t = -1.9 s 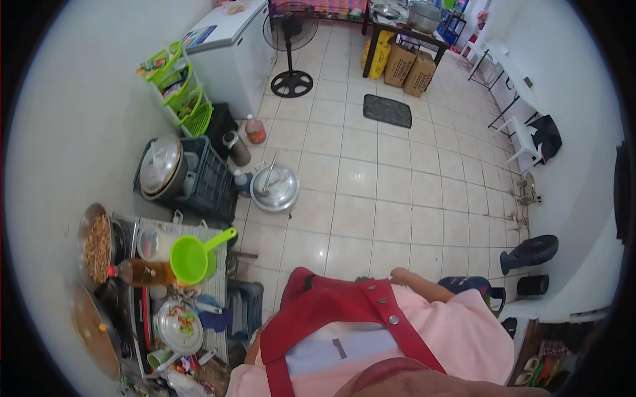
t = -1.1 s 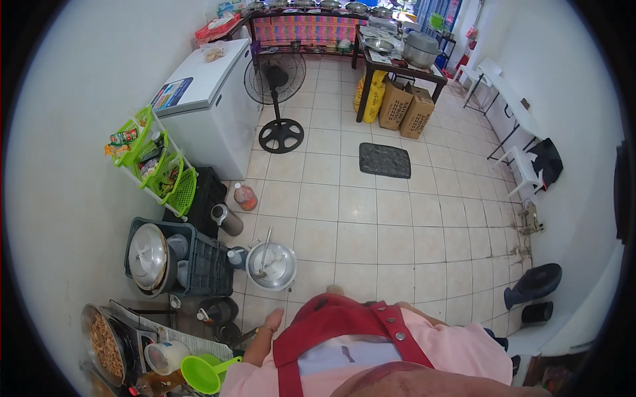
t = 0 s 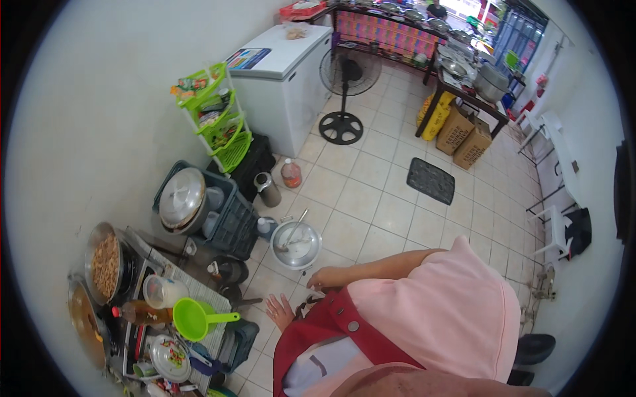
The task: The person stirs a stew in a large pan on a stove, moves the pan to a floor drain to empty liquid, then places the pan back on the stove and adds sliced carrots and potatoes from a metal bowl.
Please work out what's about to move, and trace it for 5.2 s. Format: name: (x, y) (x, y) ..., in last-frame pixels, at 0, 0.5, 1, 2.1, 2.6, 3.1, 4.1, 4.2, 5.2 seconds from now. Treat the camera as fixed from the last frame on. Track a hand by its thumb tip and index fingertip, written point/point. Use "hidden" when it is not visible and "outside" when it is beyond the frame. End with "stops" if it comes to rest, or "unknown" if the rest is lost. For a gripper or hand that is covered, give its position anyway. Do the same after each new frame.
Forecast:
metal spatula with orange handle: (95, 326) (95, 326) (95, 326) (92, 325) (86, 323) (76, 298) (92, 340) (91, 343) (91, 331)
left hand: (299, 304)/(284, 292) (298, 353)/(282, 352) (299, 393)/outside outside outside outside outside outside outside
right hand: (321, 289)/(312, 288) (276, 310)/(270, 311) (243, 374)/(240, 378) (96, 327)/(94, 324) (77, 317)/(77, 315) (78, 298)/(78, 293) (87, 333)/(87, 332) (84, 334)/(83, 333) (93, 334)/(95, 331)

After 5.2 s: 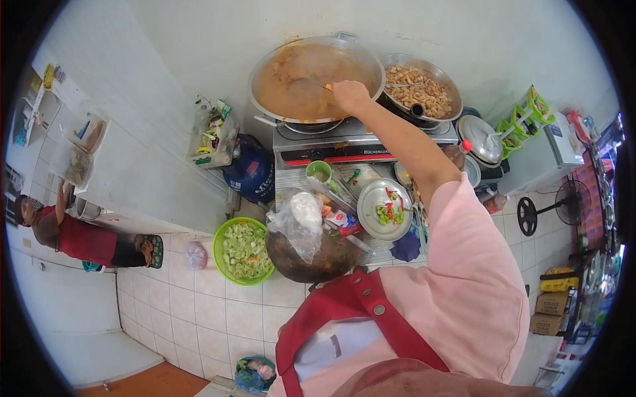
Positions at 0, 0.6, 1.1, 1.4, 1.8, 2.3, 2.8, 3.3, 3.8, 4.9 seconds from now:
metal spatula with orange handle: (320, 86) (351, 94) (353, 100) (320, 85) (335, 99) (373, 68) (300, 63) (327, 92) (374, 103) (427, 191)
left hand: (290, 318)/(291, 322) (287, 316)/(289, 319) (285, 309)/(286, 313) (283, 307)/(283, 310) (283, 310)/(282, 309) (288, 317)/(284, 316) unknown
right hand: (340, 94)/(341, 95) (403, 98)/(387, 86) (382, 114)/(381, 112) (338, 96)/(339, 98) (366, 109)/(354, 102) (380, 71)/(386, 72) (315, 68)/(319, 68) (368, 90)/(355, 81) (406, 155)/(409, 144) (445, 242)/(434, 241)

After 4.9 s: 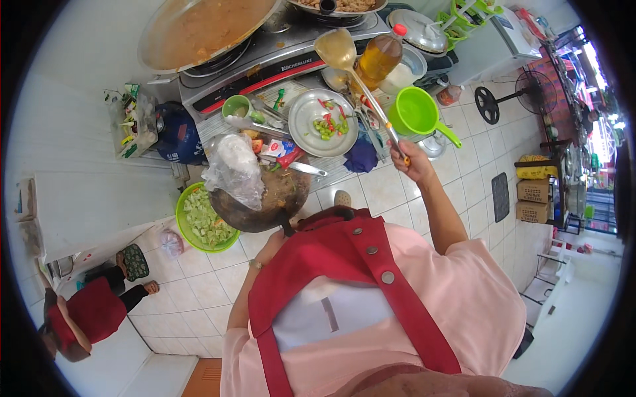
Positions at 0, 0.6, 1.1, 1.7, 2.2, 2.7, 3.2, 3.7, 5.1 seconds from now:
metal spatula with orange handle: (364, 89) (360, 102) stops
dark purple cloth: (361, 156) (374, 158) (365, 169) (327, 193) (321, 202) (340, 194) (281, 146) (184, 130) (223, 117)
light blue cloth: (373, 139) (373, 139) (368, 140) (368, 139) (385, 124) (347, 164) (296, 125) (278, 140) (280, 104)
left hand: (295, 234)/(296, 229) (360, 166)/(367, 145) (355, 183)/(343, 163) (319, 198)/(311, 184) (304, 206)/(300, 188) (337, 191)/(315, 164) (303, 149)/(287, 119) (200, 120)/(201, 116) (238, 94)/(232, 102)
right hand: (403, 142)/(390, 144) (388, 139)/(385, 136) (369, 153)/(365, 135) (372, 141)/(369, 128) (395, 125)/(385, 111) (352, 160)/(340, 145) (305, 124)/(293, 109) (270, 132)/(276, 128) (293, 91)/(289, 93)

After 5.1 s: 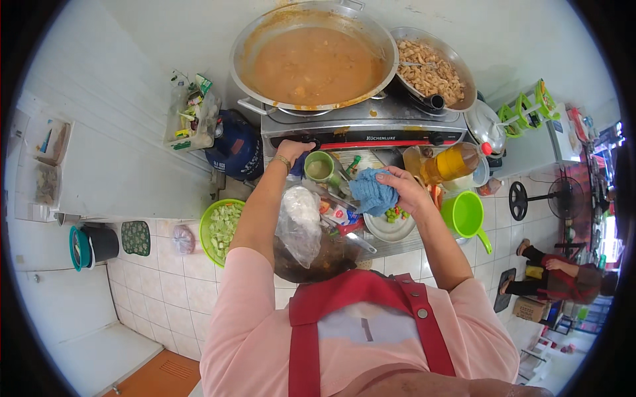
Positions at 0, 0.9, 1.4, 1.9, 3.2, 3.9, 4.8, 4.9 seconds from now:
large metal wok: (314, 57) (314, 57) (308, 59) (320, 68) (304, 102) (473, 170) (539, 289) (541, 292)
dark purple cloth: (298, 165) (249, 108) (228, 102) (216, 78) (181, 125) (358, 158) (557, 241) (560, 244)
light blue cloth: (373, 192) (398, 134) (417, 37) (405, 34) (413, 49) (573, 186) (550, 333) (548, 336)
left hand: (316, 144)/(305, 147) (250, 101)/(248, 100) (231, 96)/(229, 91) (218, 72)/(217, 70) (172, 109)/(168, 107) (410, 124)/(373, 86) (565, 237)/(565, 230) (567, 241)/(567, 235)
right hand: (380, 176)/(373, 173) (421, 130)/(405, 114) (423, 27)/(415, 25) (405, 23)/(410, 24) (402, 40)/(402, 40) (579, 177)/(578, 173) (553, 330)/(555, 325) (551, 335)/(552, 330)

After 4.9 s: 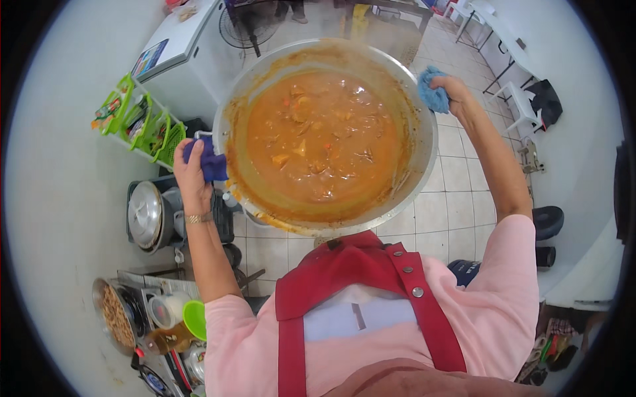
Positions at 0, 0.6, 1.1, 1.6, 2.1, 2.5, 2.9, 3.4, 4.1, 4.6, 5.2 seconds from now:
large metal wok: (325, 138) (360, 62) (353, 22) (354, 2) outside outside outside outside outside stops
dark purple cloth: (207, 161) (281, 61) (296, 16) outside outside outside outside outside outside outside outside
light blue cloth: (432, 90) (431, 47) (411, 21) (401, 2) outside outside outside outside outside outside outside
left hand: (200, 142)/(193, 140) (280, 48)/(273, 48) (295, 9)/(291, 8) outside outside outside outside outside outside outside outside
right hand: (430, 86)/(423, 75) (429, 42)/(426, 37) (410, 18)/(409, 16) (400, 0)/outside outside outside outside outside outside outside outside

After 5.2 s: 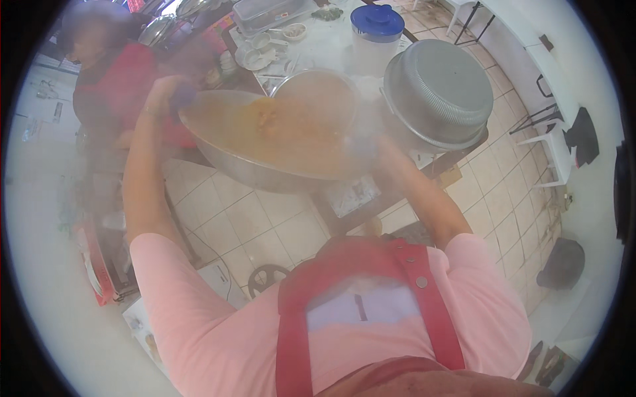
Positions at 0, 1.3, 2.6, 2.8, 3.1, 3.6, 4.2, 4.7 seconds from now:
large metal wok: (270, 139) (270, 104) (242, 124) (249, 161) (368, 234) (481, 317) outside outside
dark purple cloth: (183, 95) (225, 7) (181, 24) (147, 80) (239, 166) (510, 253) (500, 382) outside
light blue cloth: (362, 150) (335, 159) (320, 174) (349, 184) (436, 249) (479, 347) outside outside
left hand: (183, 81)/(187, 82) outside (191, 3)/(191, 9) (154, 48)/(157, 49) (245, 144)/(250, 124) (524, 256)/(524, 245) (503, 386)/(506, 383) outside
right hand: (364, 137)/(355, 137) (339, 148)/(334, 148) (325, 162)/(320, 165) (351, 178)/(350, 178) (435, 253)/(442, 244) (480, 348)/(480, 347) outside outside

